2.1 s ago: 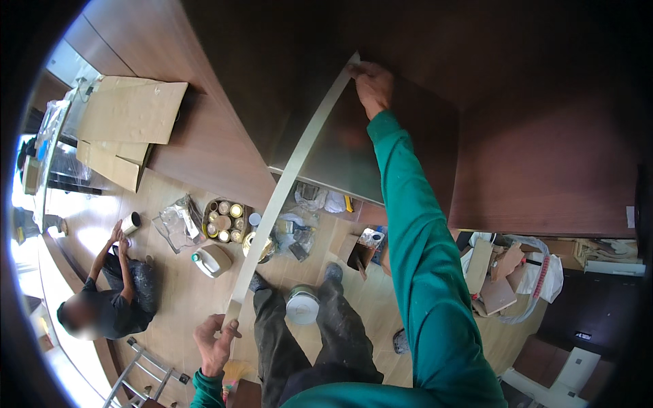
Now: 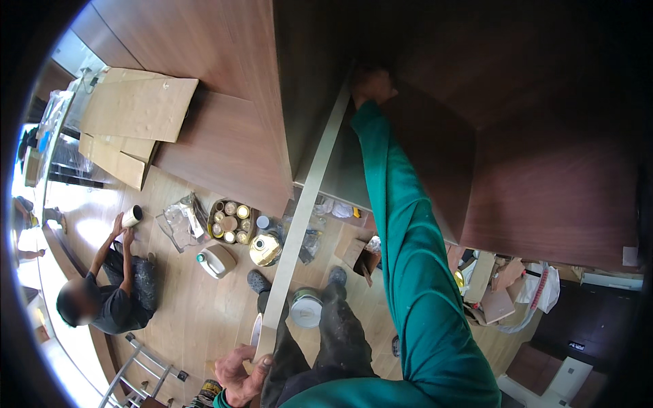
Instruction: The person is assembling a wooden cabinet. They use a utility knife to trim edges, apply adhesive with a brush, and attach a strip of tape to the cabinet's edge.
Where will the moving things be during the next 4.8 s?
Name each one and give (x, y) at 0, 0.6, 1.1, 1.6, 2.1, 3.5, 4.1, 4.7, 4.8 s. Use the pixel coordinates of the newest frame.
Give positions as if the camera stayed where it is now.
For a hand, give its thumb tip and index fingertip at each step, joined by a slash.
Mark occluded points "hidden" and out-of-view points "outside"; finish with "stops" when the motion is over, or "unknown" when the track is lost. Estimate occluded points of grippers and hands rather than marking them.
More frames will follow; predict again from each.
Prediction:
roll of masking tape: (261, 337) (246, 322) (246, 320) (246, 319) (245, 314) (275, 329) (292, 322) (264, 318) (257, 319)
left hand: (266, 357)/(261, 356) (252, 341)/(246, 339) (251, 339)/(244, 338) (252, 339)/(244, 337) (249, 334)/(243, 333) (272, 339)/(274, 342) (289, 331)/(290, 337) (261, 326)/(262, 331) (255, 326)/(256, 330)
right hand: (356, 66)/(363, 68) (354, 64)/(366, 65) (353, 69)/(368, 65) (356, 59)/(376, 70) (371, 70)/(367, 63) (364, 63)/(366, 58) (358, 68)/(357, 57) (349, 69)/(350, 62) (349, 68)/(349, 61)

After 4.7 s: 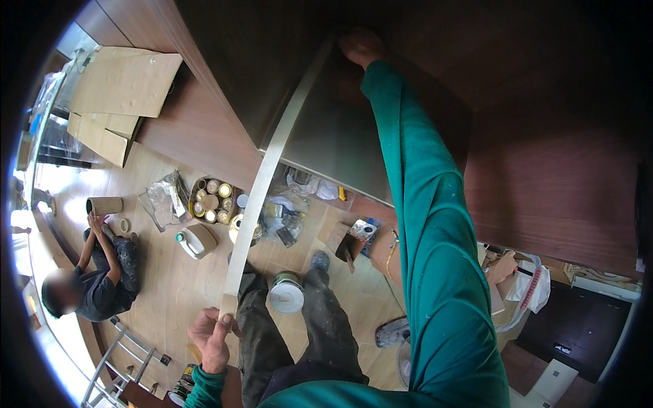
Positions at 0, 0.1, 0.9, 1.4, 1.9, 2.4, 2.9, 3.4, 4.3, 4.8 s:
roll of masking tape: (229, 307) (221, 307) (220, 301) (221, 301) (220, 299) (225, 300) (234, 307) (221, 299) (214, 297) (218, 303)
left hand: (225, 315)/(226, 321) (218, 315)/(220, 319) (222, 314)/(220, 320) (223, 313)/(222, 319) (225, 314)/(222, 322) (229, 313)/(226, 321) (240, 323)/(237, 330) (225, 314)/(222, 320) (218, 311)/(215, 320) (226, 320)/(221, 326)
right hand: (336, 44)/(338, 38) (336, 43)/(337, 36) (337, 37)/(336, 31) (338, 38)/(335, 32) (340, 38)/(349, 33) (334, 47)/(339, 38) (311, 103)/(306, 92) (309, 110)/(301, 98) stops

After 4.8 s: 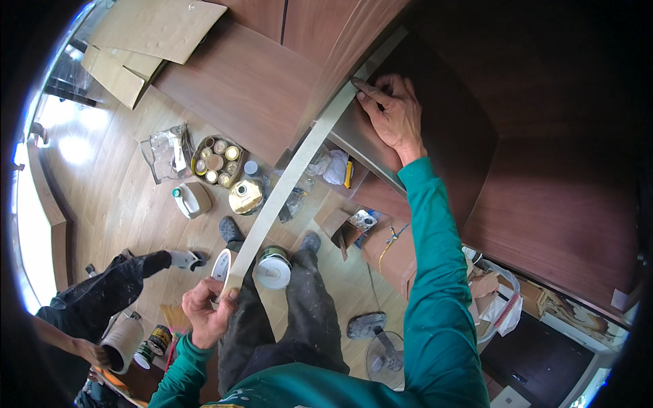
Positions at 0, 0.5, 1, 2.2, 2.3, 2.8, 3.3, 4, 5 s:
roll of masking tape: (225, 270) (220, 261) (224, 259) (230, 327) (233, 324) (223, 278) (223, 269) (275, 226) (290, 218)
left hand: (233, 289)/(224, 295) (227, 277)/(220, 287) (237, 270)/(234, 272) (286, 339)/(274, 343) (285, 339)/(274, 343) (240, 290)/(237, 296) (239, 279)/(236, 286) (287, 228)/(284, 224) (291, 226)/(289, 222)
right hand: (363, 96)/(356, 82) (362, 99)/(356, 85) (376, 75)/(377, 66) (351, 124)/(344, 104) (350, 125)/(343, 105) (346, 128)/(339, 110) (346, 129)/(338, 111) (353, 137)/(342, 121) (392, 62)/(391, 51)

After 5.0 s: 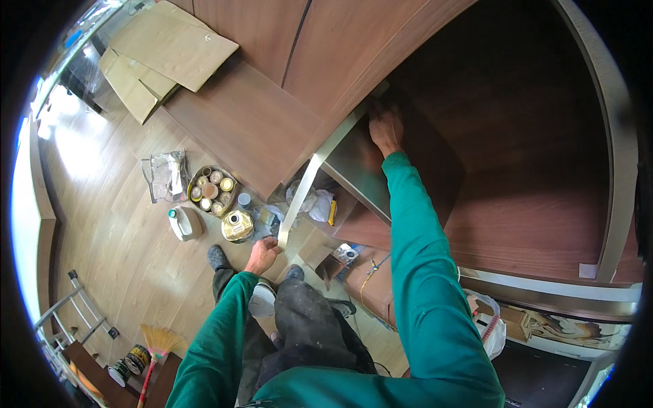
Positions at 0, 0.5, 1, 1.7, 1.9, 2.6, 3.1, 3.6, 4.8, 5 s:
roll of masking tape: (281, 239) (285, 221) (291, 208) (298, 185) stops
clear plastic zip bag of tools: (165, 176) (165, 176) (165, 176) (165, 176) (165, 176) (165, 176) (165, 176) (165, 176) (91, 174) (76, 170)
left hand: (279, 250)/(277, 247) (285, 237)/(284, 232) (302, 228)/(296, 223) (195, 301)/(196, 297) (84, 336)/(81, 284) unknown
right hand: (372, 108)/(371, 99) (371, 110)/(376, 113) (373, 112)/(372, 107) (323, 272)/(319, 266) (302, 238)/(298, 230) (291, 254)/(288, 246) (295, 262)/(291, 255) (159, 294)/(162, 280) (105, 183)/(102, 174) (88, 186)/(86, 182)

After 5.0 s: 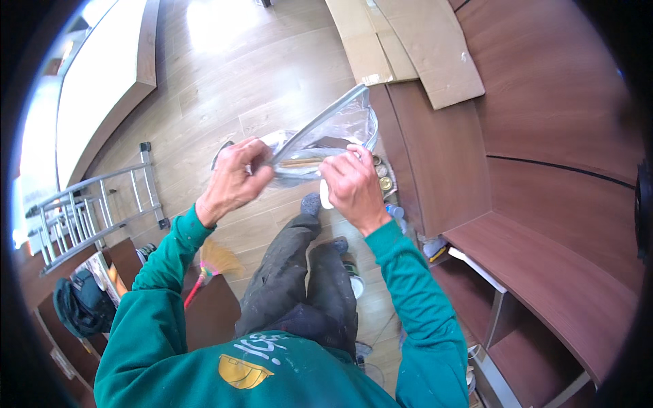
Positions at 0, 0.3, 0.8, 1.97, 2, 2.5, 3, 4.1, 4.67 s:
clear plastic zip bag of tools: (316, 146) (340, 208) (314, 276) (332, 219) (329, 215) (350, 223) (374, 261) (389, 262) (417, 257)
left hand: (265, 165)/(265, 159) (300, 157)/(296, 157) (288, 248)/(304, 232) (453, 286)/(449, 285) (450, 291)/(445, 290) (464, 301)/(458, 300) (303, 245)/(271, 211) (299, 241)/(339, 221) (340, 231)/(364, 222)
right hand: (326, 179)/(324, 170) (365, 252)/(363, 248) (302, 267)/(309, 235) (324, 213)/(347, 175) (325, 213)/(349, 174) (338, 220)/(360, 185) (395, 227)/(376, 204) (431, 262)/(417, 244) (450, 253)/(431, 242)

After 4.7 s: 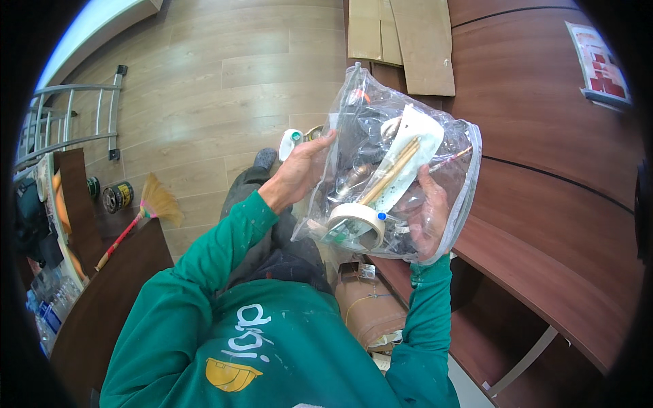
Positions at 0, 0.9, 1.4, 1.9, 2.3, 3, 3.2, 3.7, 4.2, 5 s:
clear plastic zip bag of tools: (393, 168) (388, 163) (381, 161) (372, 162) (365, 162) (319, 127) (308, 117) (300, 119) (299, 85) (311, 100)
dark grey square sheet: hidden hidden hidden hidden hidden hidden hidden hidden (289, 119) (314, 156)
left hand: (330, 127)/(347, 134) (318, 124)/(336, 127) (311, 114)/(339, 130) (298, 113)/(333, 134) (289, 120)/(325, 135) (289, 166)/(271, 148) (334, 170)/(313, 139) (293, 140)/(292, 137) (283, 106)/(282, 105) (298, 97)/(297, 96)
right hand: (426, 164)/(405, 161) (403, 168)/(389, 168) (370, 183)/(358, 174) (325, 180)/(322, 156) (338, 162)/(351, 149) (304, 139)/(310, 142) (284, 133)/(289, 137) (275, 137)/(278, 142) (288, 131)/(289, 137) (332, 161)/(335, 157)

